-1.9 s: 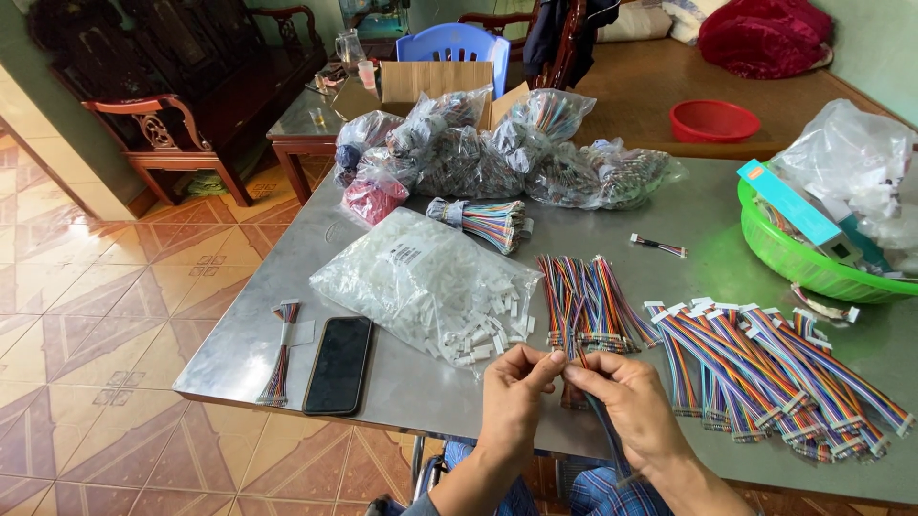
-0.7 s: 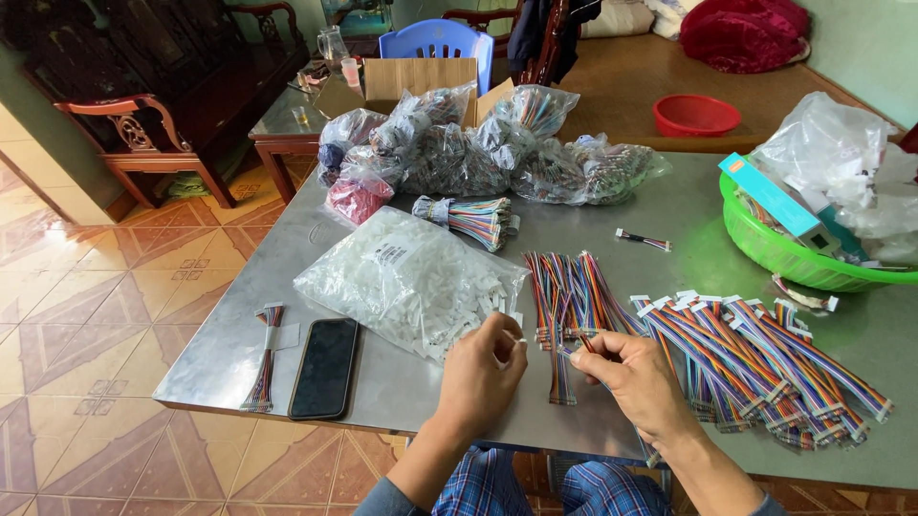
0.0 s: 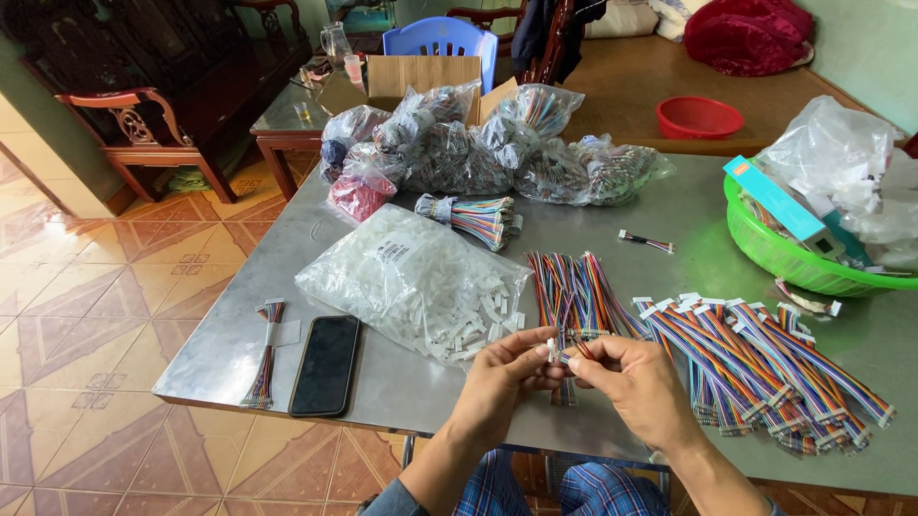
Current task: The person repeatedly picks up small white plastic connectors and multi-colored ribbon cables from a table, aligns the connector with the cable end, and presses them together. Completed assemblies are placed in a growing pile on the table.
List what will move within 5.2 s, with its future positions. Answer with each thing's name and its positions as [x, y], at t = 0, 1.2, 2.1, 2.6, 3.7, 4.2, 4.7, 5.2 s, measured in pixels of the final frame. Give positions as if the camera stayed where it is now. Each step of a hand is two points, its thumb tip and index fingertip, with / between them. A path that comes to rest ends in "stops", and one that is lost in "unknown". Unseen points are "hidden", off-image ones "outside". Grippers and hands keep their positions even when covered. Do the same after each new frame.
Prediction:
multi-colored ribbon cable: [611, 390] [613, 391] [617, 396] [622, 411] [615, 405] stops
left hand: [549, 348]/[558, 332] [551, 351]/[561, 336] [551, 354]/[564, 340] [553, 366]/[567, 348] [548, 361]/[562, 346] [551, 364]/[564, 350] [554, 366]/[568, 351] [546, 355]/[560, 343]
right hand: [570, 361]/[563, 365] [570, 363]/[567, 373] [570, 366]/[581, 387] [570, 371]/[573, 381] [565, 374]/[567, 379] [562, 375]/[569, 384] [567, 376]/[570, 383] [568, 371]/[571, 377]

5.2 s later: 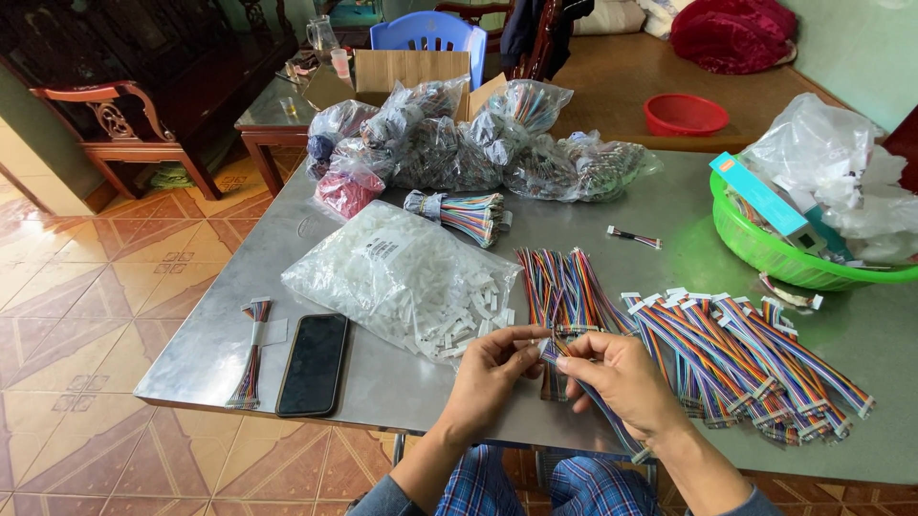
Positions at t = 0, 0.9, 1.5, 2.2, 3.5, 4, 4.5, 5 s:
left hand: [536, 347]/[549, 335] [546, 360]/[554, 337] [547, 362]/[554, 336] [550, 363]/[546, 342] [535, 351]/[549, 340] [536, 350]/[545, 344] [539, 339]/[540, 364] [546, 344]/[544, 366]

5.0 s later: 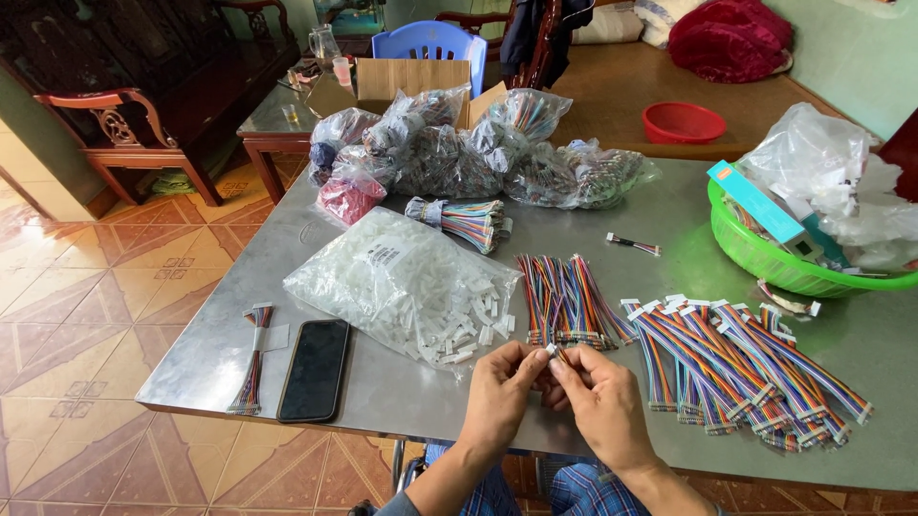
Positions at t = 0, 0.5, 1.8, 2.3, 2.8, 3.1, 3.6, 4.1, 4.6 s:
multi-colored ribbon cable: [582, 404] [585, 406] [557, 333] [586, 364] [573, 421] [584, 414] [596, 403] [588, 413] [591, 416]
left hand: [546, 351]/[544, 374] [544, 348]/[537, 374] [567, 392]/[552, 403] [583, 427]/[563, 428] [547, 354]/[542, 358] [541, 346]/[536, 360] [541, 357]/[551, 350] [531, 347]/[537, 340] [534, 349]/[541, 344]
right hand: [552, 363]/[550, 383] [550, 362]/[551, 377] [561, 356]/[561, 354] [603, 333]/[600, 322] [548, 371]/[555, 382] [550, 366]/[546, 370] [574, 348]/[571, 353] [560, 356]/[557, 367] [557, 359]/[555, 367]

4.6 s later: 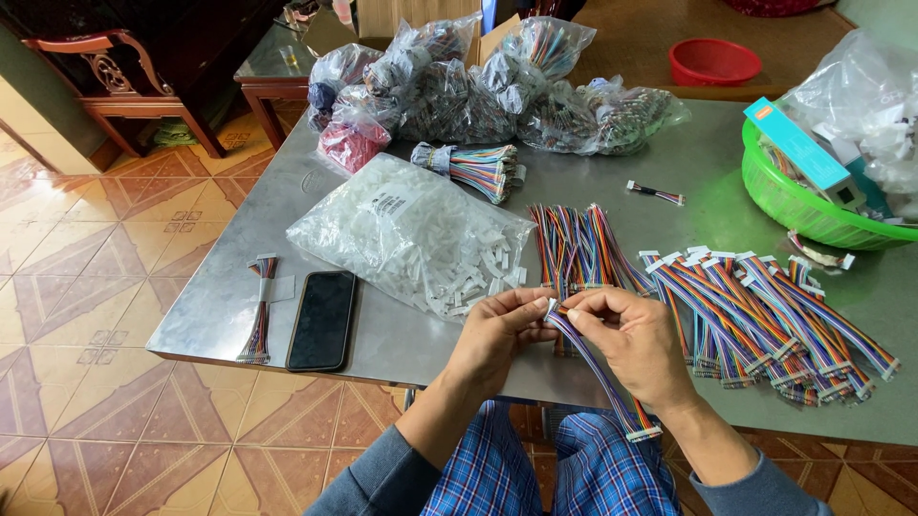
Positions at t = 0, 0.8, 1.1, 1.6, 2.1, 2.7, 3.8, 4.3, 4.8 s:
multi-colored ribbon cable: [604, 370] [606, 374] [611, 375] [612, 371] [604, 348] [599, 347] [597, 354] [597, 351] [589, 352]

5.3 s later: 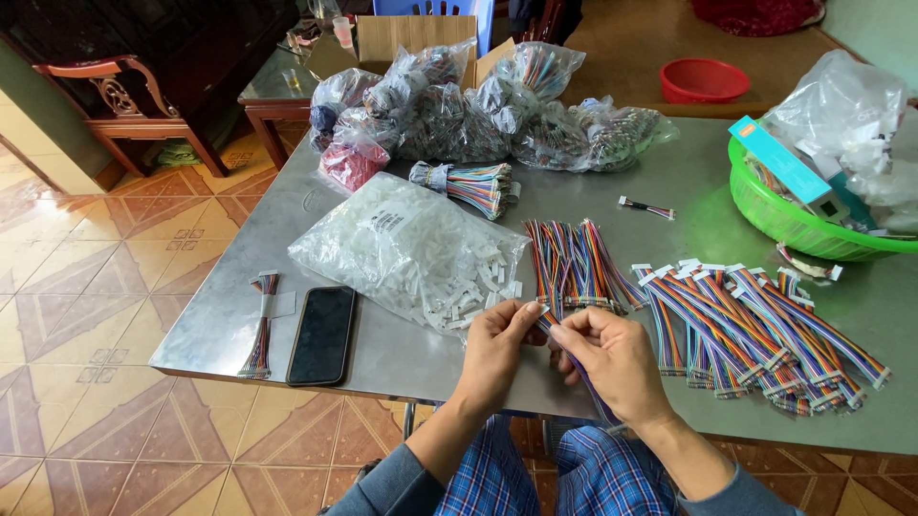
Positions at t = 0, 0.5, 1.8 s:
multi-colored ribbon cable: [581, 373] [583, 373] [739, 311]
small white plastic connector: [542, 311] [538, 310] [720, 255]
left hand: [538, 304]/[538, 333] [535, 302]/[533, 332] [520, 309]/[524, 296]
right hand: [554, 329]/[555, 345] [551, 338]/[556, 351] [574, 317]/[579, 301]

